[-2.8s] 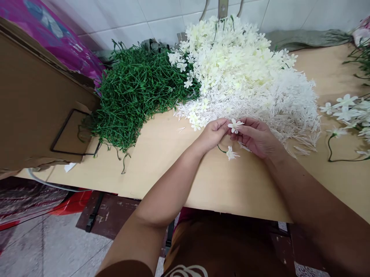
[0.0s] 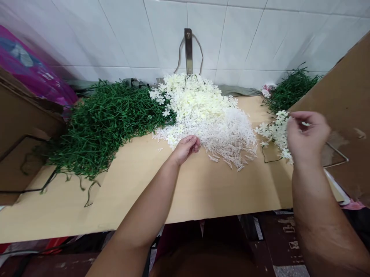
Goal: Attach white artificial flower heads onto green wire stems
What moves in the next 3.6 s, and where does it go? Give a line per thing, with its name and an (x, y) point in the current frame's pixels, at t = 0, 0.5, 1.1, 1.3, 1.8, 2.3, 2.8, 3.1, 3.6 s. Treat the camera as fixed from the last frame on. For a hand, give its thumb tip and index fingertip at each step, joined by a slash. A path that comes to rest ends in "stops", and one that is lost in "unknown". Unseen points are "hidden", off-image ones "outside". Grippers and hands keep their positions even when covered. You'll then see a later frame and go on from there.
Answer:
pile of white plastic flower tubes: (227, 137) (224, 136) (211, 128) (205, 128) (209, 129) stops
right hand: (292, 117)/(285, 112) (234, 147)/(248, 137) (216, 120)/(225, 117) (207, 117)/(215, 115) (223, 132)/(228, 124) (233, 139)/(238, 133) (223, 136)/(221, 136) (219, 130)/(220, 129) (214, 125)/(215, 125)

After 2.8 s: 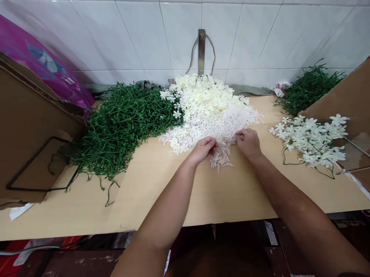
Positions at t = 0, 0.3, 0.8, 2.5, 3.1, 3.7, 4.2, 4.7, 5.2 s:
green wire stem: hidden hidden hidden (135, 60) (195, 162) (203, 167) stops
small white plastic flower tube: hidden hidden hidden hidden hidden hidden (217, 133) (207, 139) (208, 142)
left hand: (220, 138)/(216, 147) (220, 138)/(216, 147) (221, 139)/(217, 148) (126, 47)/(129, 47) (208, 159)/(205, 161) (193, 145)/(195, 141) (188, 139)/(191, 138) (209, 140)/(205, 143) (210, 143)/(208, 145)
right hand: (237, 136)/(235, 137) (234, 131)/(234, 130) (229, 126)/(230, 126) (236, 128)/(234, 127) (204, 149)/(203, 145) (215, 137)/(215, 139) (218, 133)/(220, 134) (209, 140)/(212, 140) (205, 141)/(210, 141)

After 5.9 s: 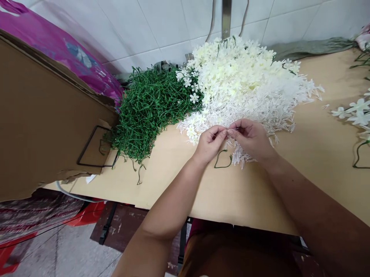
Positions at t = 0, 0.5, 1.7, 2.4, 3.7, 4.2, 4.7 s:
white flower head: hidden (195, 118) (222, 130) (220, 133) (225, 133) (223, 133) (221, 133)
left hand: (232, 130)/(228, 137) (203, 125)/(203, 118) (225, 125)/(220, 126) (226, 125)/(221, 126) (229, 133)/(224, 129) (229, 130)/(221, 132) (228, 129)/(220, 133)

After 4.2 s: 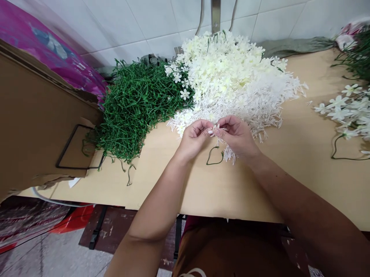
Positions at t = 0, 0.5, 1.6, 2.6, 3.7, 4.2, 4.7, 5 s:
green wire stem: (214, 156) (214, 156) (215, 157) (210, 136) (204, 136) (207, 138) (207, 140) (206, 136)
white flower head: (214, 130) (212, 130) (221, 131) (219, 134) (215, 131) (215, 134) (213, 137) (216, 132)
left hand: (219, 127)/(212, 129) (218, 126)/(211, 130) (222, 151)/(213, 146) (219, 132)/(210, 136) (219, 123)/(209, 133) (221, 128)/(210, 135) (220, 130)/(209, 138) (219, 125)/(212, 135)
right hand: (210, 131)/(219, 127) (213, 129)/(220, 134) (217, 129)/(224, 129) (217, 134)/(221, 135) (212, 130)/(219, 132) (207, 137)/(218, 135) (204, 141)/(216, 137) (213, 130)/(220, 133)

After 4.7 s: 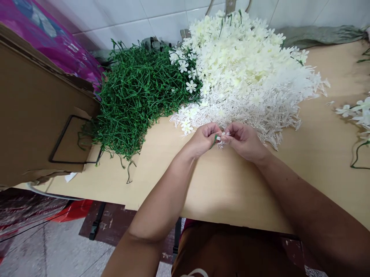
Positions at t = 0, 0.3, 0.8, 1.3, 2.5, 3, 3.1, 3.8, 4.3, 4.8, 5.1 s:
green wire stem: (216, 139) (215, 135) (219, 137) (217, 136) (224, 164) stops
white flower head: (224, 137) (228, 132) (226, 134) (229, 130) (229, 177) stops
white flower head: hidden hidden hidden hidden hidden hidden hidden (219, 122) (234, 129) (230, 131) (230, 132)
left hand: (234, 131)/(218, 138) (234, 125)/(222, 135) (237, 130)/(221, 139) (234, 126)/(224, 136) (202, 112)/(203, 120) (190, 102)/(192, 97) (189, 94)/(190, 87) (226, 122)/(219, 117) (241, 134)/(233, 131) (237, 132)/(233, 129) (237, 131)/(232, 128)
right hand: (215, 142)/(226, 138) (227, 131)/(232, 133) (224, 135)/(230, 134) (226, 129)/(232, 131) (230, 140)/(229, 143) (235, 132)/(232, 134) (237, 131)/(234, 134) (243, 123)/(245, 123) (237, 129)/(239, 128) (234, 131)/(234, 134) (234, 130)/(233, 133)

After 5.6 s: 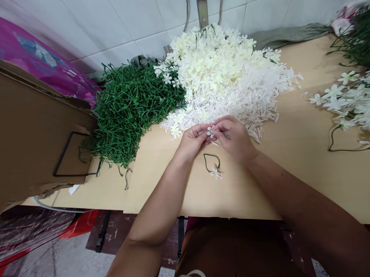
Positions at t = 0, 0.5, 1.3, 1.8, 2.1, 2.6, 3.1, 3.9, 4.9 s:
green wire stem: (212, 161) (212, 161) (212, 161) (213, 164) (209, 147) (208, 145) (206, 148) (208, 146) (207, 150)
white flower head: (216, 173) (216, 173) (216, 173) (217, 176) (214, 146) (213, 141) (212, 143) (215, 137) (211, 139)
left hand: (216, 131)/(214, 129) (215, 131)/(210, 129) (215, 126)/(209, 129) (217, 161)/(220, 164) (212, 140)/(213, 139) (214, 132)/(213, 136) (211, 131)/(210, 141) (213, 131)/(208, 142) (214, 135)/(208, 145)
right hand: (215, 131)/(214, 135) (209, 132)/(216, 129) (207, 135)/(217, 132) (215, 137)/(220, 136) (215, 135)/(221, 134) (213, 134)/(219, 134) (210, 134)/(219, 134) (211, 139)/(217, 135) (206, 143)/(214, 140)

